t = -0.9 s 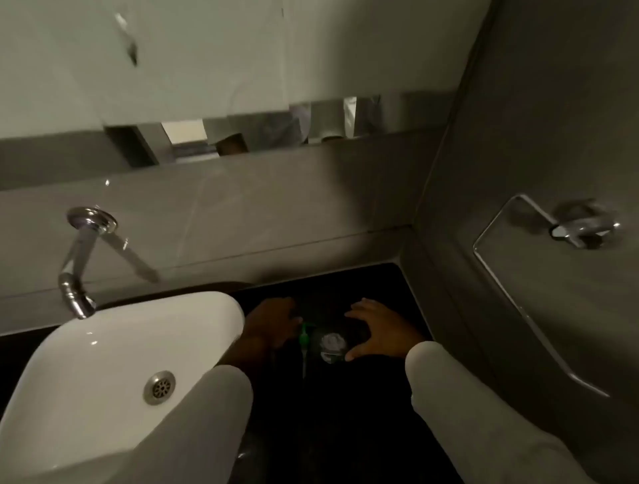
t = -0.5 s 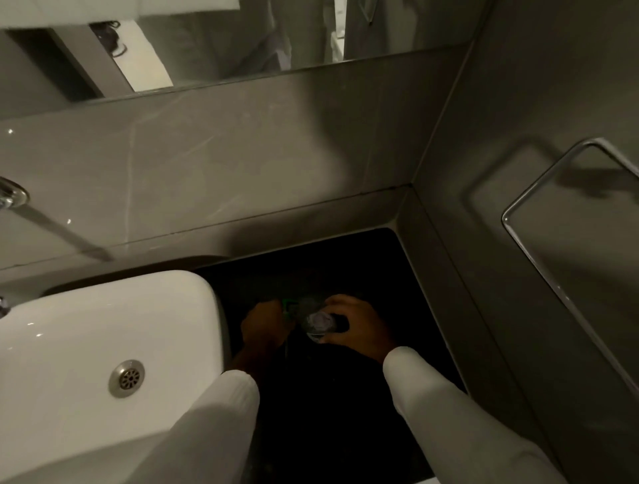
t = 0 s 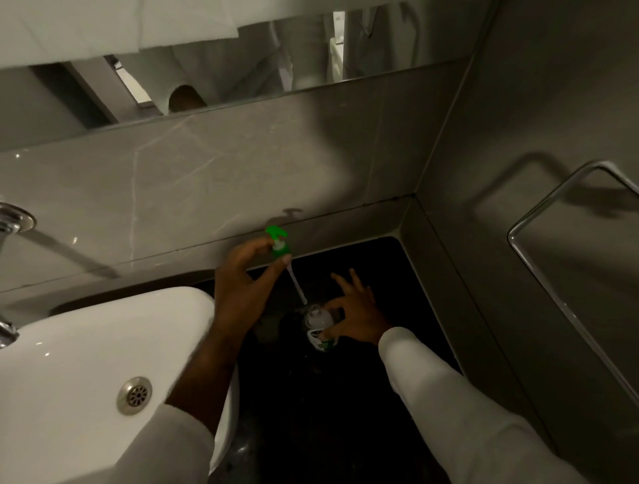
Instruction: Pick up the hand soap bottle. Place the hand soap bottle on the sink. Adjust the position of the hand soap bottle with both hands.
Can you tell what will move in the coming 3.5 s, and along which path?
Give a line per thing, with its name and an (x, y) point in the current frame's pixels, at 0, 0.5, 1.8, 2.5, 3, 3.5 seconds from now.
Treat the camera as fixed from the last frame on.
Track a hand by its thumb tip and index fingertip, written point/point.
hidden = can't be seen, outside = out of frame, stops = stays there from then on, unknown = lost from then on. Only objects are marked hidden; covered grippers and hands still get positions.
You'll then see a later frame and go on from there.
green soap pump with dip tube: (280, 245) (304, 278) (319, 303) (319, 305) (319, 308) (315, 321)
clear hand soap bottle: (321, 327) (321, 327) (324, 332) (325, 333) (319, 341) (317, 343)
left hand: (287, 260)/(276, 241) (309, 292)/(301, 275) (319, 320)/(313, 292) (328, 315)/(319, 308) (326, 323)/(332, 307) (319, 308)/(321, 293)
right hand: (320, 334)/(321, 319) (321, 335)/(324, 317) (320, 334)/(326, 305) (321, 332)/(324, 312) (323, 341)/(324, 320) (317, 347)/(318, 323)

